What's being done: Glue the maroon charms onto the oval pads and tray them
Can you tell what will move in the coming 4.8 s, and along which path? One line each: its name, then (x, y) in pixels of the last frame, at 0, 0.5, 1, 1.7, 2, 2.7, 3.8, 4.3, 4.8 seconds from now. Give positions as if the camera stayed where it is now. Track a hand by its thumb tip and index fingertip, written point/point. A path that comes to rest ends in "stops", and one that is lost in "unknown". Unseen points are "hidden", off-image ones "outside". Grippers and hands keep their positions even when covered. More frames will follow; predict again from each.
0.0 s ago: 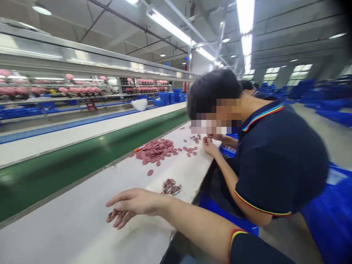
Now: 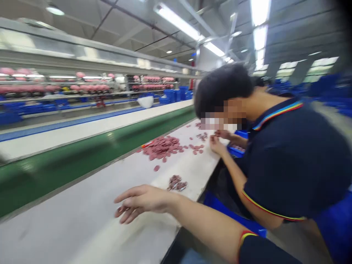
maroon and white charm: (119, 213) outside outside hidden hidden hidden hidden hidden hidden
right hand: (122, 200)/(118, 204) outside outside unknown

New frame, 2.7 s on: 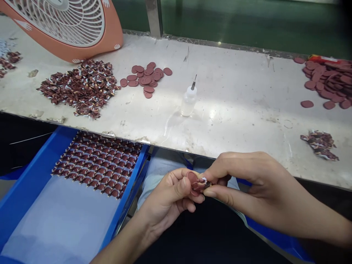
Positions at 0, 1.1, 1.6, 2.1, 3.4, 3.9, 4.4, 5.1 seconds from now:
maroon oval pad: (194, 183) (188, 185) (197, 216) (194, 191) (193, 173) (182, 173) (180, 170) (194, 152)
maroon and white charm: (202, 184) (197, 195) (206, 228) (205, 207) (200, 175) (184, 169) (181, 168) (196, 164)
left hand: (189, 177)/(196, 187) (188, 190)/(190, 192) (205, 245)/(193, 200) (199, 203)/(195, 186) (191, 170)/(195, 175) (172, 165)/(185, 169) (169, 164)/(181, 172) (177, 159)/(188, 164)
right hand: (207, 189)/(204, 190) (205, 201)/(197, 199) unknown

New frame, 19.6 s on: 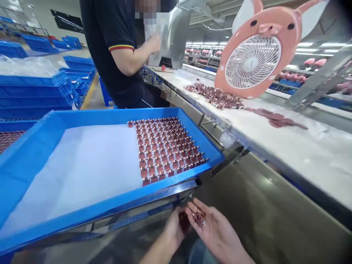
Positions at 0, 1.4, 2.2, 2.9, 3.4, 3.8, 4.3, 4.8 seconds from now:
pair of maroon charms: (199, 218) outside stops

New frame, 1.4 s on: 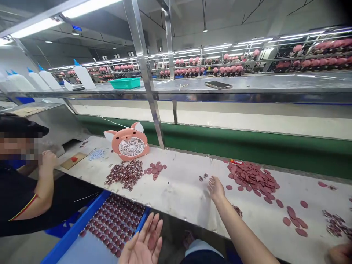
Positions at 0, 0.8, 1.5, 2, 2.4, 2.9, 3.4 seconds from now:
second maroon oval pad: hidden (162, 204) (156, 207) (146, 208) (144, 208) (149, 204) (153, 202)
left hand: (136, 231)/(150, 217) (157, 208)/(156, 190) (152, 207)/(149, 199) (145, 207)/(150, 204) (145, 205)/(153, 205) (153, 200)/(157, 201) (149, 201)/(160, 213)
right hand: (210, 174)/(209, 175) (166, 210)/(162, 200) (158, 208)/(155, 208) (157, 197)/(159, 198) (157, 190)/(152, 190) (159, 186)/(154, 191) (155, 196)/(152, 197)

